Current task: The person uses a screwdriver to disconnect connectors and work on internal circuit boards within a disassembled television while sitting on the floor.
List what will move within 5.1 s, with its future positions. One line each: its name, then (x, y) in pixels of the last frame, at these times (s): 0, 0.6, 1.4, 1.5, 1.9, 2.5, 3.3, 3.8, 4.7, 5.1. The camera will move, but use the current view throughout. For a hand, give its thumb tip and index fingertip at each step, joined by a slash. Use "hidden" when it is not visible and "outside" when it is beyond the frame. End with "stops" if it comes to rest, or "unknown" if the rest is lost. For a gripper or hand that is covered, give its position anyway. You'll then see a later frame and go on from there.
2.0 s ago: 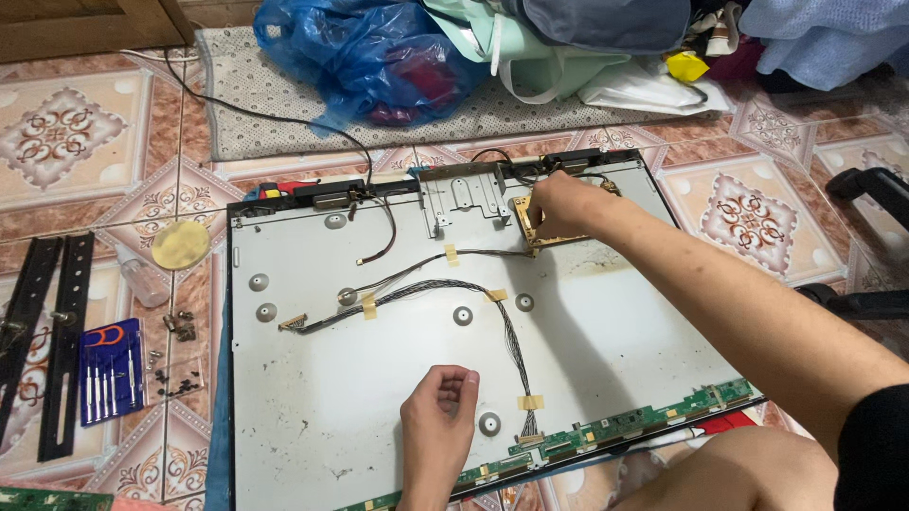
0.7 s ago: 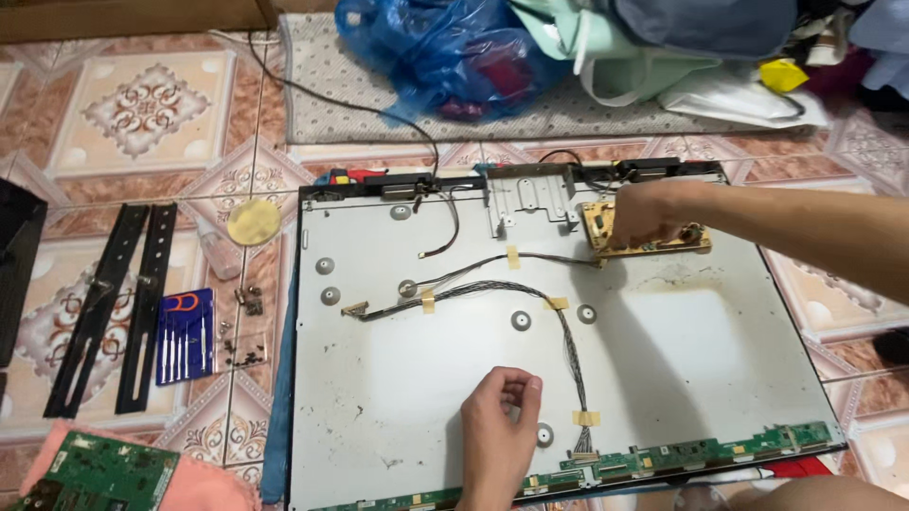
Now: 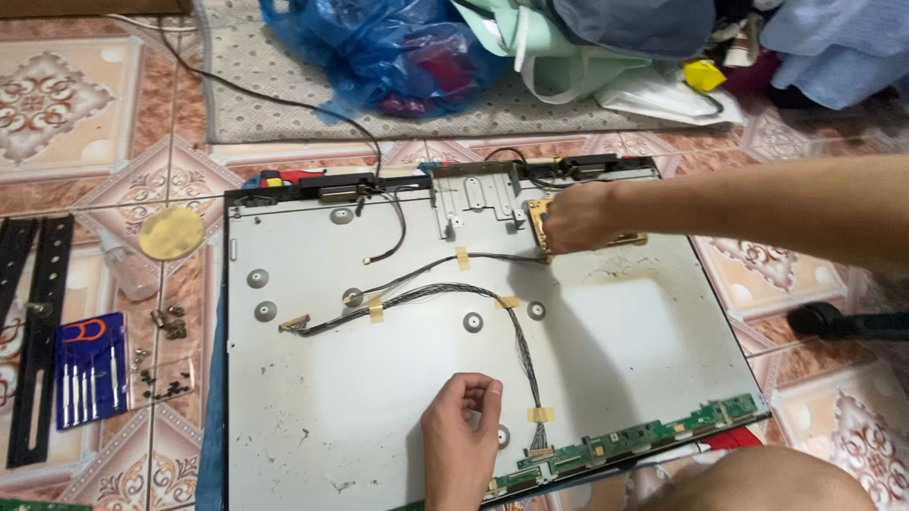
black-handled screwdriver: hidden hidden (564, 211) (564, 218) (569, 208) (593, 214) (553, 234) (570, 277) (554, 179) (546, 187)
left hand: (495, 387)/(497, 394) (490, 386)/(491, 394) (487, 387)/(487, 395) (488, 387)/(487, 396) (490, 389)/(490, 396) (491, 389)/(491, 397) (480, 376)/(491, 385) (444, 374)/(472, 367) (434, 372)/(467, 375) (433, 374)/(465, 378)
right hand: (570, 238)/(582, 235) (549, 201)/(578, 224) (570, 216)/(564, 209) (566, 237)/(558, 208) (554, 222)/(577, 217) (620, 229)/(612, 230) (552, 244)/(556, 234) (547, 293)/(543, 288) (551, 184)/(557, 184) (543, 174)/(559, 175)

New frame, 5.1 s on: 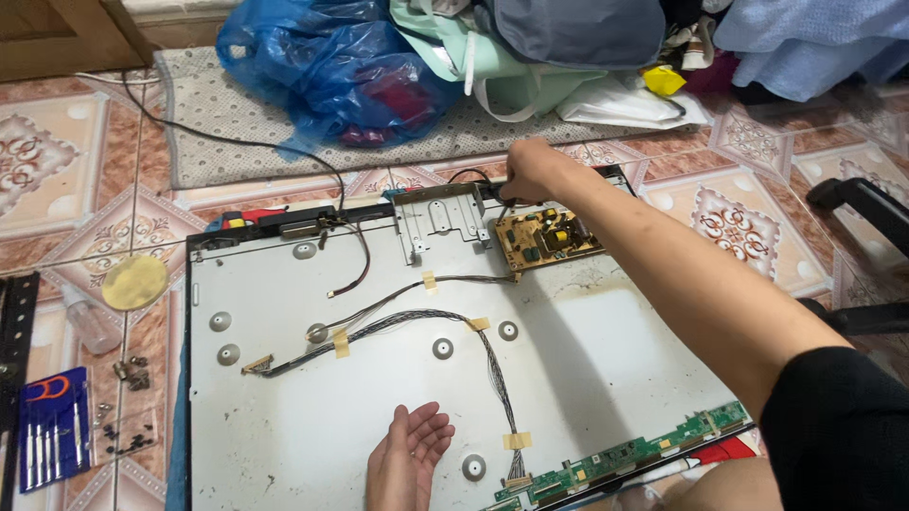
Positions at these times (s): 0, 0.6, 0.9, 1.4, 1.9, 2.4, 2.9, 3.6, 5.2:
left hand: (401, 408)/(437, 409) (402, 411)/(437, 415) (407, 413)/(441, 418) (411, 415)/(447, 420) (400, 409)/(436, 415) (412, 409)/(451, 414) (401, 409)/(438, 413) (434, 433)/(473, 434) unknown
right hand: (501, 195)/(517, 195) (506, 209)/(503, 199) (509, 216)/(514, 211) (516, 214)/(535, 210) (504, 204)/(509, 205) (511, 208)/(515, 206) (513, 209)/(519, 209) (510, 216)/(532, 221) (509, 204)/(521, 220)

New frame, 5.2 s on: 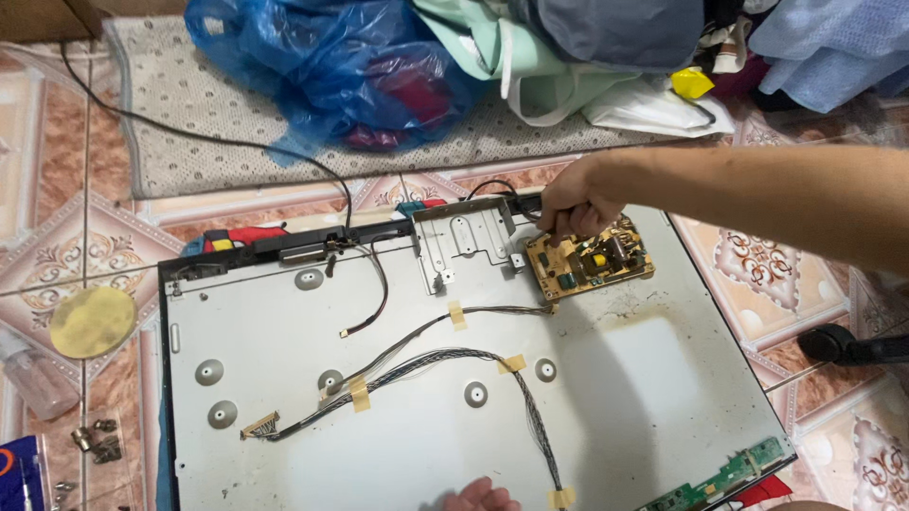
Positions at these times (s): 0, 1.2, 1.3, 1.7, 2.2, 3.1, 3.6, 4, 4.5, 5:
black-handled screwdriver: hidden hidden (537, 215) (552, 207) (552, 204) (559, 226) (551, 212) (546, 221) (523, 227) (532, 224)
right hand: (546, 229)/(556, 246) (557, 250)/(558, 230) (517, 236)/(525, 221) (546, 237)/(553, 219) (536, 227)/(545, 201) (546, 209)/(562, 217) (546, 249)/(552, 227) (534, 241)/(540, 225) (531, 241)/(537, 247) (531, 243)/(526, 242)

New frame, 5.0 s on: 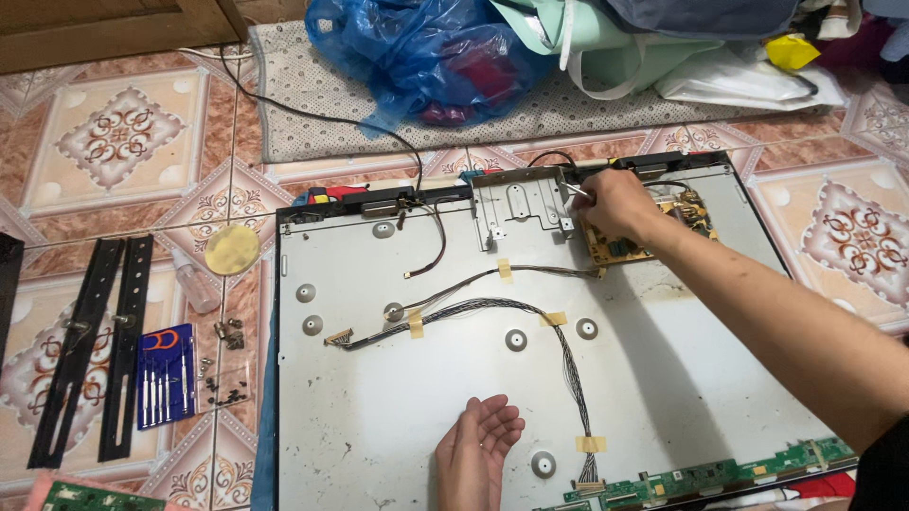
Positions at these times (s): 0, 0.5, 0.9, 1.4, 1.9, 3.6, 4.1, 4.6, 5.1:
black-handled screwdriver: (581, 193) (604, 182) (557, 404) (798, 255) (738, 237) (734, 223) (740, 215) (746, 206) (752, 196)
left hand: (473, 401)/(505, 401) (467, 399)/(507, 400) (482, 403)/(503, 414) (453, 420)/(457, 395) (430, 418)/(444, 417) unknown
right hand: (579, 212)/(575, 211) (585, 210)/(584, 199) (533, 420)/(528, 399) (789, 260)/(774, 254) (744, 240)/(731, 234) (730, 217)/(736, 229) (732, 238)/(744, 232) (743, 243)/(734, 228) (729, 209)/(757, 215)

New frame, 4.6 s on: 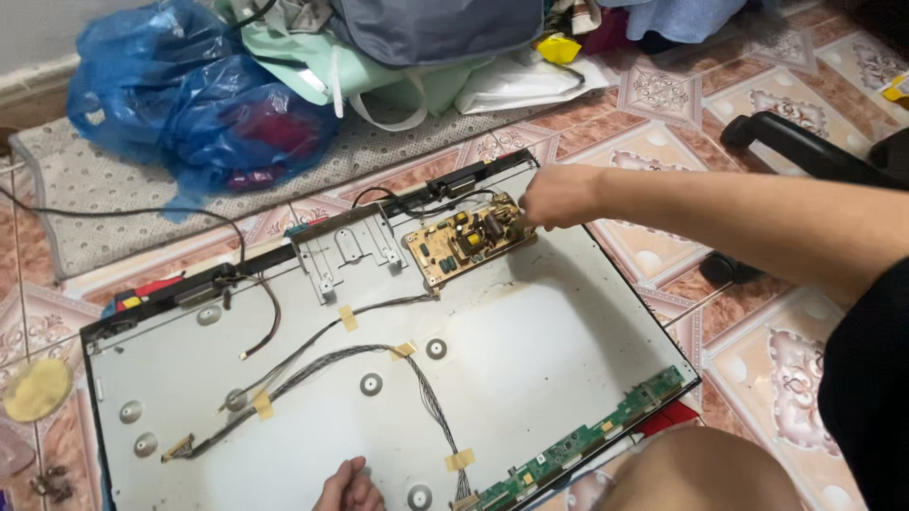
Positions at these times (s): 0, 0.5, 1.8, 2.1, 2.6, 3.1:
black-handled screwdriver: (529, 200) (529, 191) (542, 207) (540, 218) (544, 215) (541, 204)
right hand: (541, 231)/(531, 221) (515, 208)/(538, 207) (544, 221)/(525, 201) (512, 195)/(562, 200) (537, 208)/(544, 200) (541, 215)/(531, 198)

